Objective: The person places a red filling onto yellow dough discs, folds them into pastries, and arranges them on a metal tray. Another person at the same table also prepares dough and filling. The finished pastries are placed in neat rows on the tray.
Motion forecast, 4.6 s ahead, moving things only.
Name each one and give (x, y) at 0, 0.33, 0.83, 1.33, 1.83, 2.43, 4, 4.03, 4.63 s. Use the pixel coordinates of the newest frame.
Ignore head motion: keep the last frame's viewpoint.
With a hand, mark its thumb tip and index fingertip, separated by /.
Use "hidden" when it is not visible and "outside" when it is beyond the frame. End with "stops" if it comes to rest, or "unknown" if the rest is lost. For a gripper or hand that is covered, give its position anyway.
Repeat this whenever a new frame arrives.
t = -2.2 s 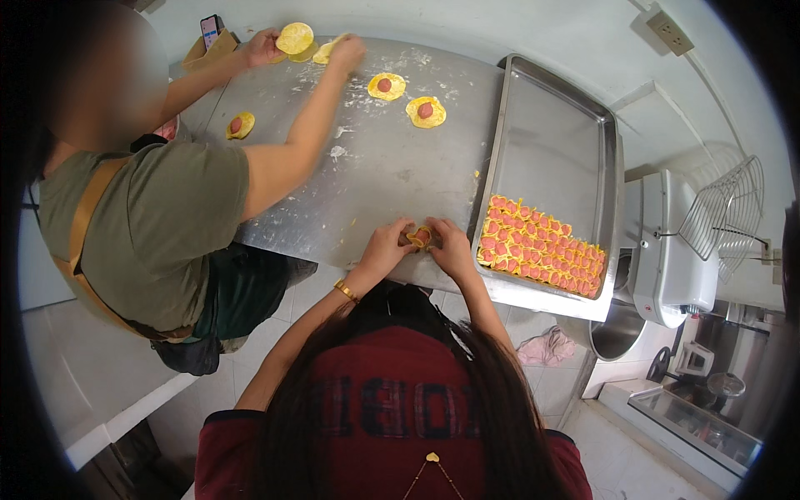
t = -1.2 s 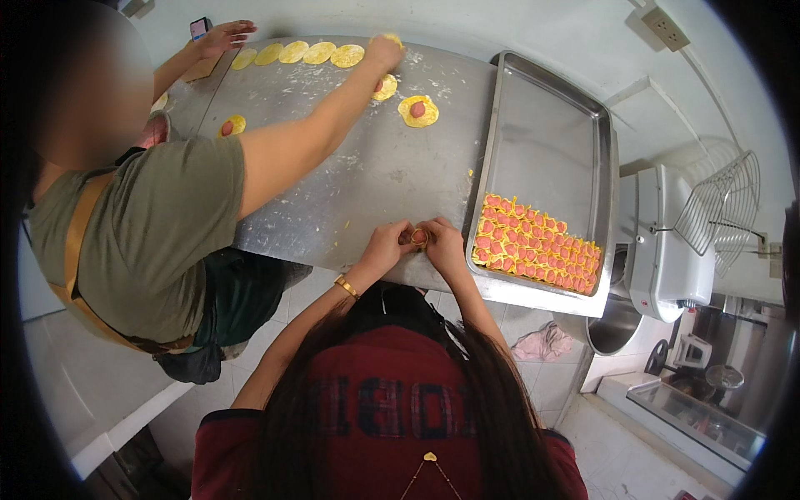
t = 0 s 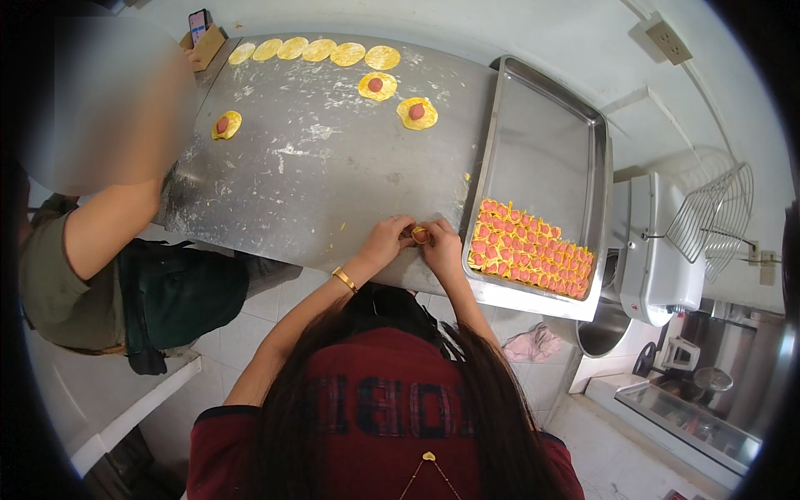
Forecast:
yellow dough pastry with red filling: (420, 234) (419, 236) (426, 250) (564, 256) (552, 221) (552, 227) hidden hidden hidden
yellow dough pastry with red filling: (226, 125) (226, 125) (228, 128) (235, 146) (357, 226) (414, 249) (406, 260) (406, 259) (408, 250)
left hand: (412, 240)/(414, 226) (335, 196)/(331, 191) (224, 129)/(220, 150) (223, 148)/(230, 142) (331, 224)/(337, 214) (382, 242)/(386, 231) (398, 259)/(395, 246) (397, 257)/(395, 247) (397, 255)/(389, 240)
right hand: (425, 241)/(421, 222) (426, 243)/(415, 227) (430, 259)/(424, 241) (557, 264)/(567, 249) (555, 227)/(552, 216) (557, 232)/(549, 222) (411, 253)/(406, 243) (411, 253)/(406, 242) (416, 246)/(411, 232)

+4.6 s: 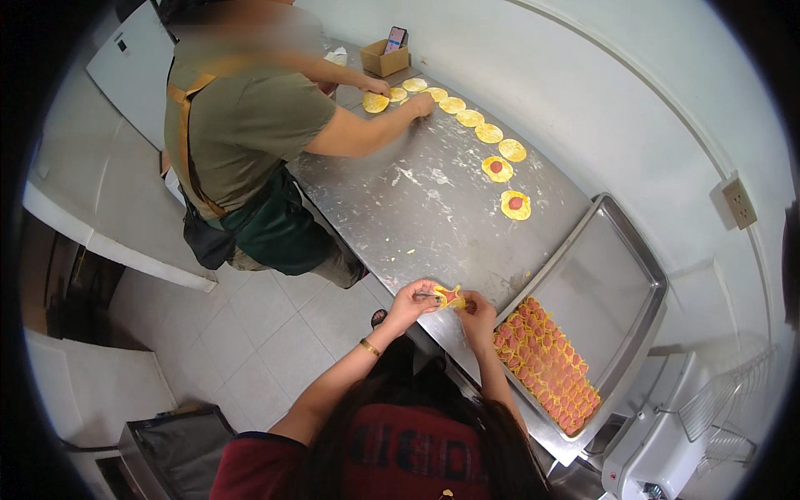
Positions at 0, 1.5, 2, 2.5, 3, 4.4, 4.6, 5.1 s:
yellow dough pastry with red filling: (449, 297) (448, 308) (455, 315) (462, 311) (459, 311) (580, 376) (582, 376) (586, 376)
yellow dough pastry with red filling: (515, 204) (515, 204) (515, 204) (515, 204) (515, 204) (487, 254) (482, 256) (479, 256)
left hand: (437, 301)/(439, 287) (443, 316)/(438, 302) (452, 319)/(452, 307) (455, 316)/(462, 304) (453, 297)/(460, 288) (459, 256)/(456, 252) (454, 257)/(453, 253) (461, 252)/(459, 250)
right hand: (455, 308)/(459, 295) (457, 312)/(456, 306) (460, 318)/(464, 308) (466, 319)/(470, 305) (461, 320)/(463, 301) (579, 380)/(578, 367) (583, 381)/(582, 367) (589, 381)/(592, 367)

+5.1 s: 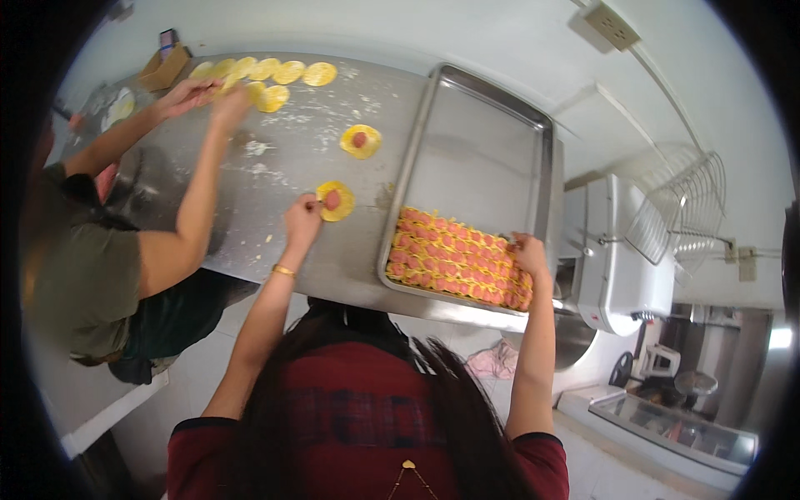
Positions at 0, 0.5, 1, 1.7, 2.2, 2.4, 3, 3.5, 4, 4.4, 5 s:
yellow dough pastry with red filling: (332, 200) (325, 216) (320, 233) (322, 243) (322, 250) (327, 252) (326, 251) (330, 250) (336, 246) (329, 245) (532, 245)
left hand: (318, 202)/(315, 202) (312, 212)/(320, 208) (317, 237)/(323, 223) (320, 250)/(318, 239) (329, 256)/(326, 244) (329, 261)/(326, 248) (333, 262)/(330, 248) (338, 259)/(332, 249) (336, 252)/(334, 238) (326, 249)/(329, 237) (342, 151)/(332, 149)
right hand: (516, 248)/(513, 234) (352, 223)/(352, 218) (336, 243)/(337, 229) (344, 251)/(347, 236) (345, 254)/(341, 239) (350, 257)/(344, 242) (345, 257)/(338, 249) (348, 255)/(341, 245) (353, 255)/(347, 238) (343, 251)/(336, 238) (524, 249)/(531, 239)

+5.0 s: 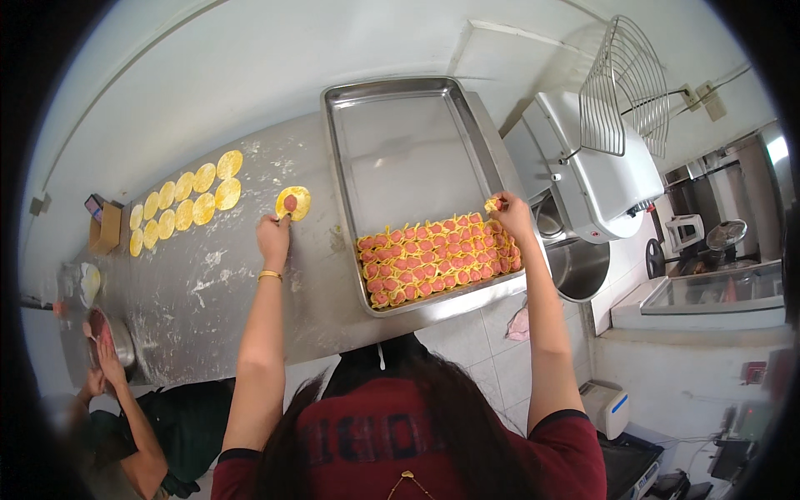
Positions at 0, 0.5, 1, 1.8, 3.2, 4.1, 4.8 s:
yellow dough pastry with red filling: (494, 205) (482, 215) (479, 217) (475, 214) hidden hidden hidden
yellow dough pastry with red filling: (292, 204) (292, 209) (296, 234) (301, 247) (309, 297) (308, 291) (315, 309)
left hand: (286, 218)/(277, 221) (284, 224)/(279, 228) (290, 249)/(285, 252) (289, 251)/(289, 249) (295, 299)/(303, 286) (303, 303)/(299, 291) (327, 313)/(315, 302)
right hand: (490, 212)/(492, 199) (489, 220)/(477, 212) (484, 218)/(471, 211) (482, 215)/(472, 208) (331, 293)/(327, 286) (329, 290)/(327, 274) (338, 300)/(326, 292)

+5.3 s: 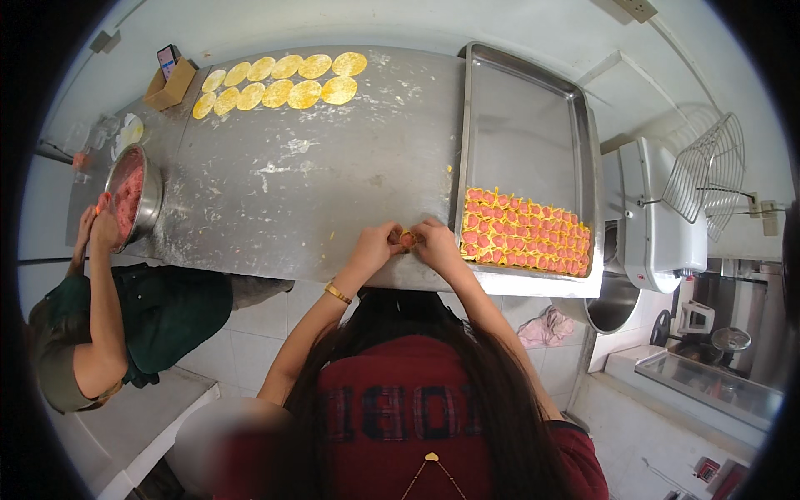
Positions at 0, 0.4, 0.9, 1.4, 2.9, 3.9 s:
yellow dough pastry with red filling: (406, 239) (407, 234) (410, 227) (436, 220) (568, 213) hidden
left hand: (407, 244)/(398, 234) (407, 241)/(400, 229) (405, 236)/(404, 222) (380, 237)/(379, 225) (471, 196)/(472, 187) (463, 193)/(472, 189)
right hand: (420, 241)/(413, 232) (422, 240)/(413, 226) (417, 231)/(412, 222) (438, 227)/(435, 209) (570, 214)/(561, 204) (509, 187)/(491, 172)

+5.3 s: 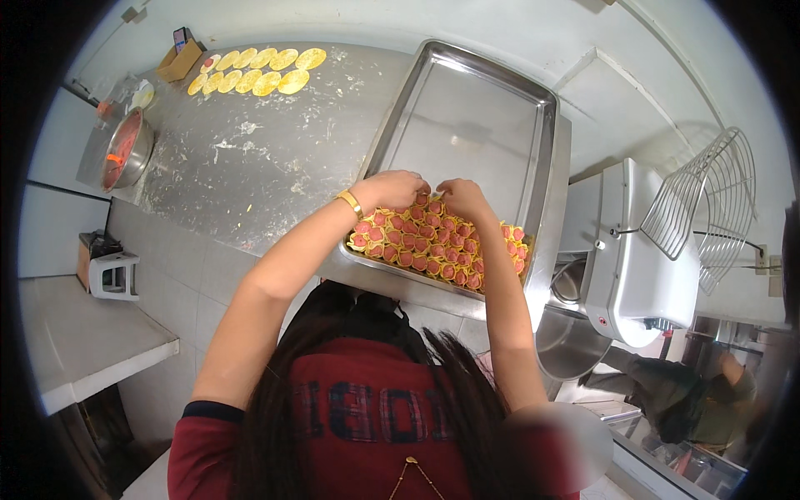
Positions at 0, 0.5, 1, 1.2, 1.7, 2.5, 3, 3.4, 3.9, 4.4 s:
left hand: (411, 190)/(421, 190) (412, 189)/(419, 188) (424, 193)/(430, 197) (424, 194)/(429, 196) (436, 197)/(442, 198) (453, 204)/(461, 206) (462, 207)/(471, 205) (466, 207)/(475, 205) (474, 211)/(482, 210) (476, 213)/(481, 212)
right hand: (446, 194)/(434, 189) (441, 196)/(431, 187) (455, 199)/(445, 194) (457, 199)/(446, 193) (471, 203)/(460, 199) (480, 210)/(473, 203) (498, 211)/(492, 205) (496, 213)/(486, 205) (505, 218)/(500, 203) (504, 213)/(496, 204)

